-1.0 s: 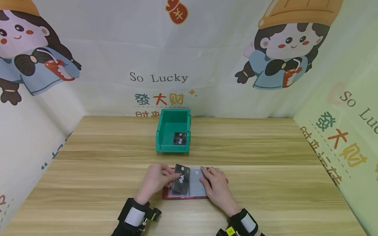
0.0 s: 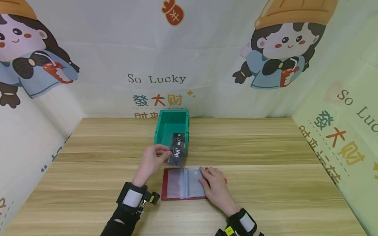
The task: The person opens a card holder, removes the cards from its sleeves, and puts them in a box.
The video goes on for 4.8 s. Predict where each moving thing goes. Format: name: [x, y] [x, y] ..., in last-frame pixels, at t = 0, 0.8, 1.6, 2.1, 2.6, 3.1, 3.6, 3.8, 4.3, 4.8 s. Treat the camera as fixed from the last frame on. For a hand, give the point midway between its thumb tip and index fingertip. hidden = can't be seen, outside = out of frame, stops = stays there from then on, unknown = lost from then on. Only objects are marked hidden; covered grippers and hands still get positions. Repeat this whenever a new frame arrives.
black VIP card: [177, 153] [176, 137] [177, 133] [179, 134] [180, 137] stops
left hand: [167, 150] [166, 134] [168, 132] [171, 134] [172, 136] [174, 143] [175, 144] [176, 145] [175, 143] [181, 173]

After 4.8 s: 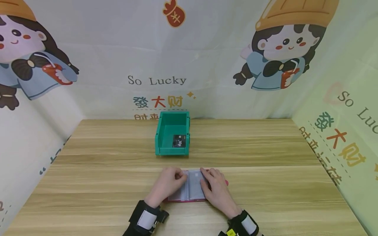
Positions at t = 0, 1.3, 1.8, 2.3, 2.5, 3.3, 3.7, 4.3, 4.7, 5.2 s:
left hand: [182, 175] [183, 178] [184, 174] [185, 171] [183, 172] [172, 168] [174, 171] [179, 176] [183, 175] [184, 175]
right hand: [196, 170] [194, 172] [194, 177] [187, 179] [186, 180] [194, 171] stops

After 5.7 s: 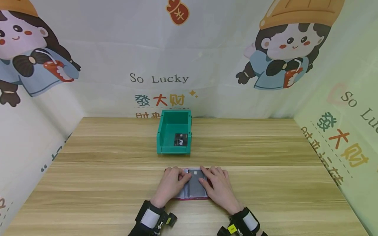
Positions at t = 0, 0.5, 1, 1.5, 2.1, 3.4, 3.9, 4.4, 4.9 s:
black chip card: [197, 183] [196, 183] [195, 183] [193, 183] [190, 183] [179, 179] [178, 167] [178, 153] [178, 142]
left hand: [185, 174] [185, 175] [186, 176] [184, 176] [181, 175] [170, 172] [169, 161] [168, 148] [167, 137]

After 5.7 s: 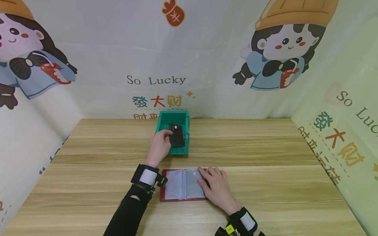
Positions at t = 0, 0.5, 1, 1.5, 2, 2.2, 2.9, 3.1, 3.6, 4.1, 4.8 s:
left hand: [167, 134] [170, 134] [172, 137] [173, 138] [174, 143] [174, 145] [174, 138] [177, 148] [181, 175] [183, 179] [183, 180]

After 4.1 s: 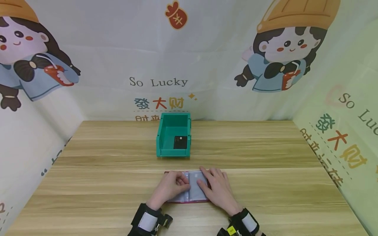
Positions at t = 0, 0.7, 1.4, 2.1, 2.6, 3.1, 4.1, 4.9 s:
left hand: [185, 181] [185, 182] [185, 181] [185, 172] [181, 173] [173, 176] [172, 174] [180, 177]
right hand: [194, 170] [194, 170] [196, 172] [191, 178] [187, 181] [194, 174] stops

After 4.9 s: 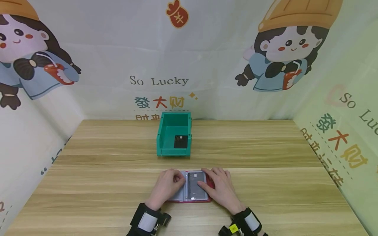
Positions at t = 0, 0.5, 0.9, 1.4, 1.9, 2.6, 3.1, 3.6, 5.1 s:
black chip card: [197, 186] [197, 186] [196, 185] [195, 185] [195, 185] [195, 186] [193, 186] [191, 186] [176, 173]
left hand: [180, 176] [182, 175] [183, 176] [184, 178] [184, 178] [185, 179] [183, 179] [181, 178] [169, 163]

